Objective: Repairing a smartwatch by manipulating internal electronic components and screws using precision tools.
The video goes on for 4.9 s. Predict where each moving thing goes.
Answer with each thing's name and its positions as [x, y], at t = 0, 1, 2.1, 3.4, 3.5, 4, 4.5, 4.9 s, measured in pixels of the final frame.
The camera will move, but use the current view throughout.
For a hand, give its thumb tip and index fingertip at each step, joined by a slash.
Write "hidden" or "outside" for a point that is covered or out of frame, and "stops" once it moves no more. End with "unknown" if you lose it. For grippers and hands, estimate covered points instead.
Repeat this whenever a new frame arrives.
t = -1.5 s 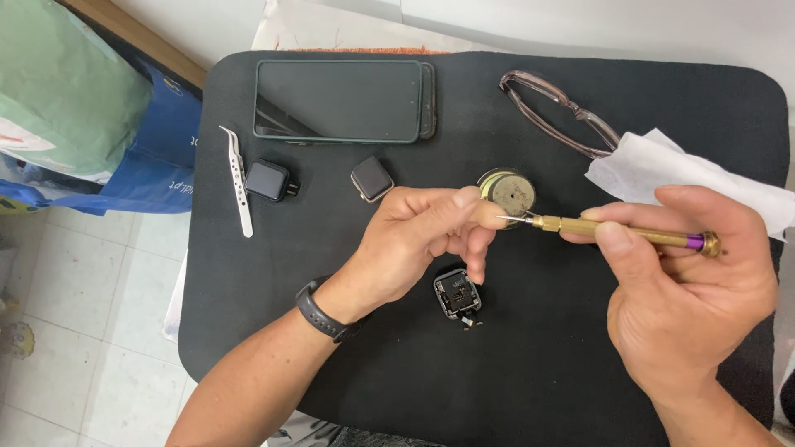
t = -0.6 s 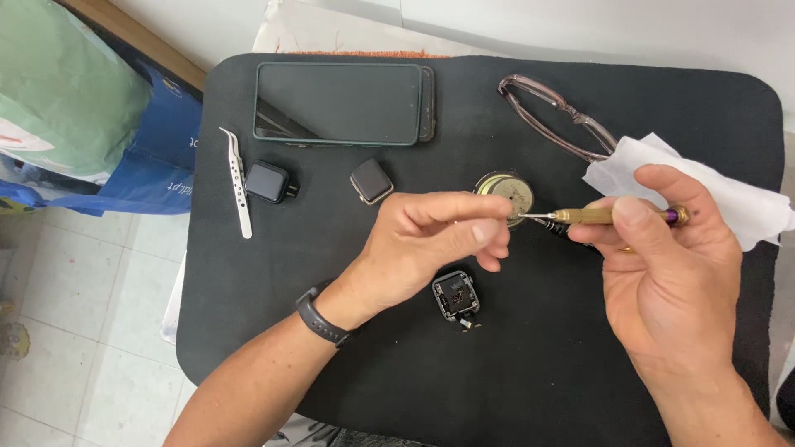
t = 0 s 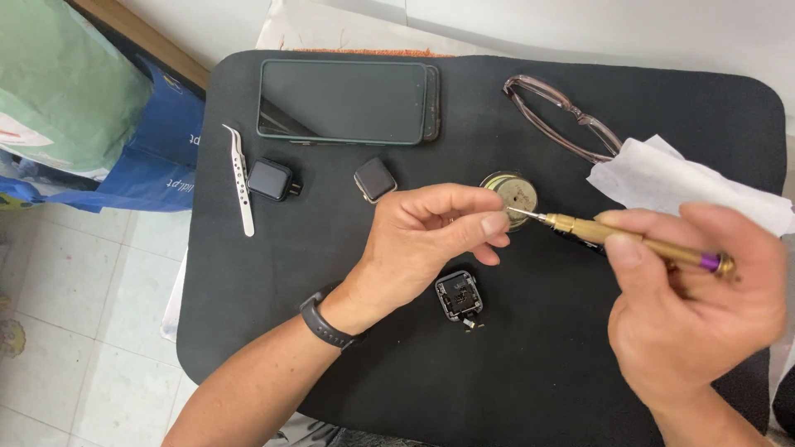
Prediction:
gold precision screwdriver: [621, 238] [590, 272] [640, 255] [633, 249] stops
left hand: [495, 224]/[502, 207] [495, 219]/[504, 204] [500, 236]/[513, 240] [502, 250]/[507, 262] [503, 251]/[508, 263] [498, 251]/[514, 242] [510, 260]/[516, 246] [506, 253]/[513, 245]
right hand: [621, 229]/[696, 208] [576, 259]/[590, 254] [644, 244]/[726, 223] [633, 232]/[696, 194] [633, 230]/[694, 194] [643, 224]/[698, 187] stops

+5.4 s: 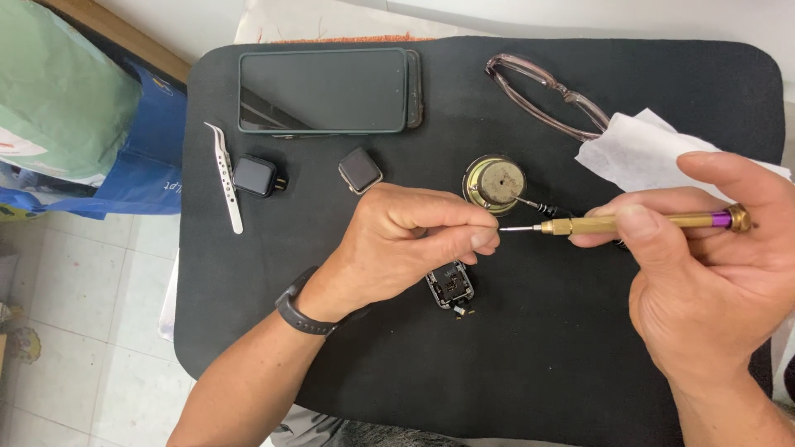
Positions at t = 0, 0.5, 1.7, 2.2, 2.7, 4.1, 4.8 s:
left hand: [485, 232]/[491, 243] [487, 233]/[491, 244] [483, 235]/[492, 244] [484, 235]/[495, 246] [483, 235]/[493, 244] [480, 229]/[495, 225] [413, 293]/[412, 258]
right hand: [631, 203]/[688, 159] [632, 208]/[689, 159] [635, 219]/[707, 162] [636, 221]/[706, 168] [639, 225]/[706, 181] [606, 207]/[669, 155] [652, 220]/[625, 224]

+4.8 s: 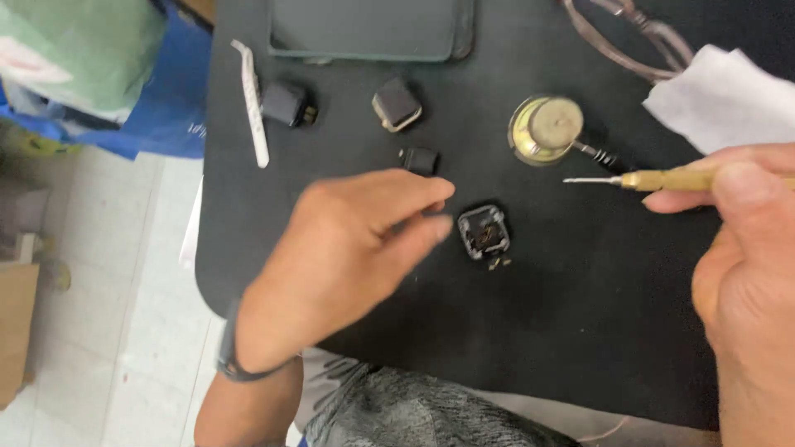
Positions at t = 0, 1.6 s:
gold precision screwdriver: [689, 180] [649, 279]
opened smartwatch case with exposed electronics: [483, 231] [484, 272]
left hand: [450, 226]/[453, 187] [457, 277]/[495, 240]
right hand: [736, 166]/[698, 172] [690, 395]/[662, 254]

